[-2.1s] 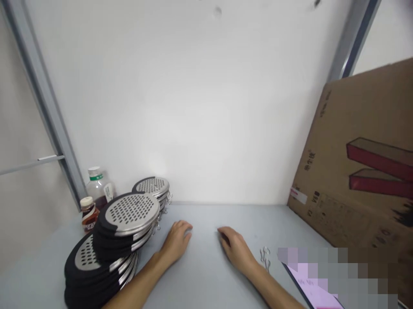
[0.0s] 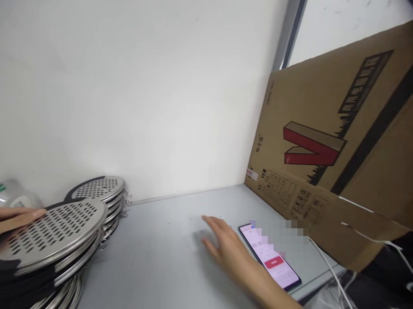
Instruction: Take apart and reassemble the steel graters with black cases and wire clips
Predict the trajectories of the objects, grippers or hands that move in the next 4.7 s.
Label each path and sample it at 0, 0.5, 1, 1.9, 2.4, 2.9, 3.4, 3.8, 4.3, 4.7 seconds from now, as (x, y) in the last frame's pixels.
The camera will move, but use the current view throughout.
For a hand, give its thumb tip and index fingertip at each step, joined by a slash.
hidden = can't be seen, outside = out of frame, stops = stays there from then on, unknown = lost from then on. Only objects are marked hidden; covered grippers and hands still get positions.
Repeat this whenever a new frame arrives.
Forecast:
smartphone with lit screen: (268, 255) (263, 240) (263, 227) (268, 231) stops
black grater case: hidden hidden hidden (161, 263) (158, 263) (164, 270) (154, 279) (154, 279) (154, 279) (173, 281)
perforated steel grater lid: hidden hidden hidden (175, 243) (177, 241) (196, 219) (181, 228) (185, 220) (196, 218) (195, 220)
round tin base with green label: hidden hidden hidden hidden hidden hidden hidden (178, 219) (190, 214) (189, 219)
right hand: (209, 241)/(206, 218) (269, 249)/(274, 229) (266, 232)/(269, 218) (181, 224)/(180, 224) (186, 219)/(185, 222) (200, 203)/(198, 203) (191, 210)/(190, 204) (180, 237)/(190, 198) (202, 205)/(187, 203) (200, 208)/(189, 198)

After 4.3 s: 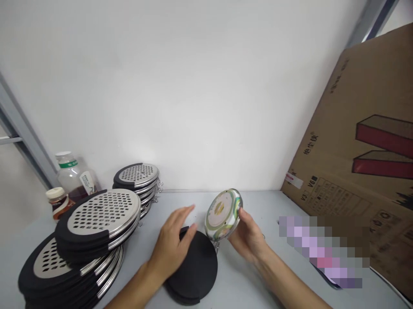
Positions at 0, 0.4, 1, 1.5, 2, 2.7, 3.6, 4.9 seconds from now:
black grater case: (194, 268) (206, 278) (207, 285) stops
perforated steel grater lid: (229, 218) (231, 219) (226, 226) (226, 209) (225, 202) (220, 205) stops
round tin base with green label: (222, 213) (222, 217) (208, 221) (177, 209) (184, 223) (186, 227) (185, 235) (174, 243)
small perforated metal disc: hidden hidden hidden (179, 209) (184, 222) (187, 226) (185, 201) (181, 201)
left hand: (194, 231)/(196, 213) (198, 244)/(202, 237) (201, 229)/(203, 210) (175, 209)/(175, 201) (177, 219)/(169, 206) (187, 237)/(184, 225) (188, 206)/(180, 202) (194, 232)/(198, 233)
right hand: (238, 206)/(219, 200) (236, 208)/(221, 195) (214, 225)/(216, 195) (234, 199)/(221, 199) (224, 212)/(239, 190) (210, 234)/(200, 222) (220, 245)/(207, 249) (221, 264)/(220, 261)

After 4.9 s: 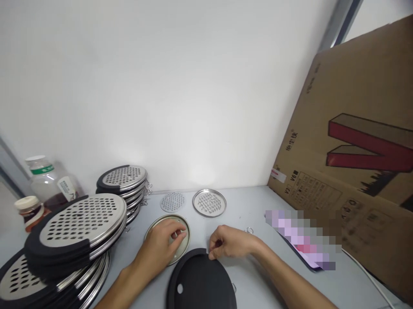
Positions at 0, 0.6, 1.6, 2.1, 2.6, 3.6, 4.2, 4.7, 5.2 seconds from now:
black grater case: (45, 249) (45, 249) (45, 256) (148, 254) (185, 259) (212, 290) stops
perforated steel grater lid: (84, 219) (84, 219) (84, 221) (179, 212) (203, 233) (203, 219) (218, 228) (220, 224) (204, 235)
round steel base tray: hidden hidden hidden hidden hidden (189, 236) (197, 234) (194, 231) (172, 232)
left hand: (184, 232)/(188, 233) (186, 232)/(191, 231) (63, 207)/(60, 218) (148, 189)/(152, 182) unknown
right hand: (211, 261)/(211, 259) (246, 230)/(244, 230) (216, 224)/(214, 227) (225, 198)/(215, 204) (212, 224)/(208, 220) (210, 208)/(209, 196) (221, 222)/(201, 202) (220, 218)/(208, 199) (221, 210)/(200, 204)

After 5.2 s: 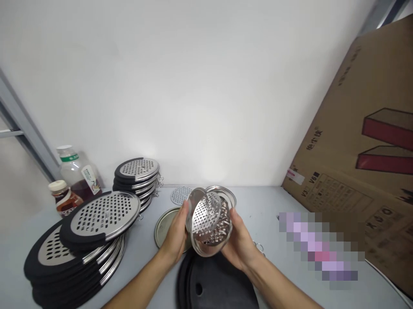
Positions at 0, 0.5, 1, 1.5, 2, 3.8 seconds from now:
perforated steel grater lid: (214, 229) (244, 200) (219, 214) (209, 219) (217, 199) (216, 192)
round steel base tray: (185, 222) (174, 223) (180, 233) (186, 233) stops
small perforated metal disc: (208, 215) (237, 193) (215, 208) (203, 210) (183, 189) (183, 194)
black grater case: (74, 238) (74, 238) (74, 238) (74, 238) (74, 238) (104, 224)
perforated steel grater lid: (106, 214) (106, 214) (106, 214) (106, 214) (106, 214) (133, 198)
right hand: (233, 206)/(211, 199) (260, 185)/(246, 181) (234, 195)/(224, 194) (220, 202)/(212, 203) (229, 194)/(227, 194) (227, 200)/(223, 190)

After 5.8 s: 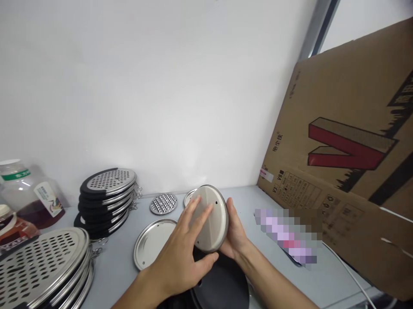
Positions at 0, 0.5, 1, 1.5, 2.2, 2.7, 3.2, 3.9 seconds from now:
perforated steel grater lid: (223, 216) (212, 220) (204, 210) (204, 198) (202, 202) stops
round steel base tray: (208, 218) (192, 222) (157, 205) (151, 245) (155, 249) stops
small perforated metal disc: hidden hidden (163, 205) (157, 243) (163, 244) (164, 242) (166, 239) (165, 203)
left hand: (214, 254)/(211, 206) (198, 233)/(200, 205) (151, 194)/(158, 193) (149, 229)/(158, 222) (166, 255)/(166, 227) (165, 251)/(167, 216) (167, 257)/(170, 217) (169, 203)/(161, 186)
right hand: (226, 196)/(197, 207) (214, 210)/(199, 209) (225, 193)/(206, 194) (213, 192)/(217, 186) (212, 199)/(215, 190) (210, 199)/(211, 191) (184, 232)/(177, 225) (181, 238)/(175, 243)

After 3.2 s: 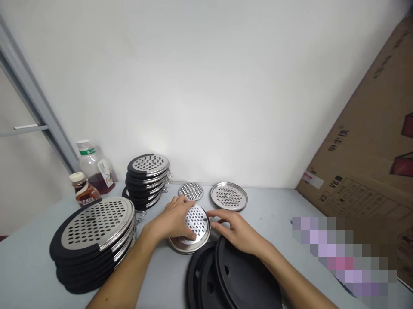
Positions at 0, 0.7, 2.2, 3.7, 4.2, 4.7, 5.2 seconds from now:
black grater case: (248, 276) (248, 276) (255, 275) (198, 274) (199, 275) (193, 276) (190, 276)
small perforated metal disc: (194, 223) (193, 191) stops
left hand: (195, 240)/(198, 204) (197, 192)/(190, 174) (231, 268)/(256, 263) (208, 234)/(216, 225) (208, 238)/(211, 232) (205, 240)/(209, 236) (204, 243)/(208, 238)
right hand: (213, 221)/(206, 213) (211, 226)/(204, 229) (232, 203)/(234, 222) (223, 233)/(212, 224) (220, 234)/(211, 228) (220, 236)/(206, 226) (219, 237)/(207, 228)

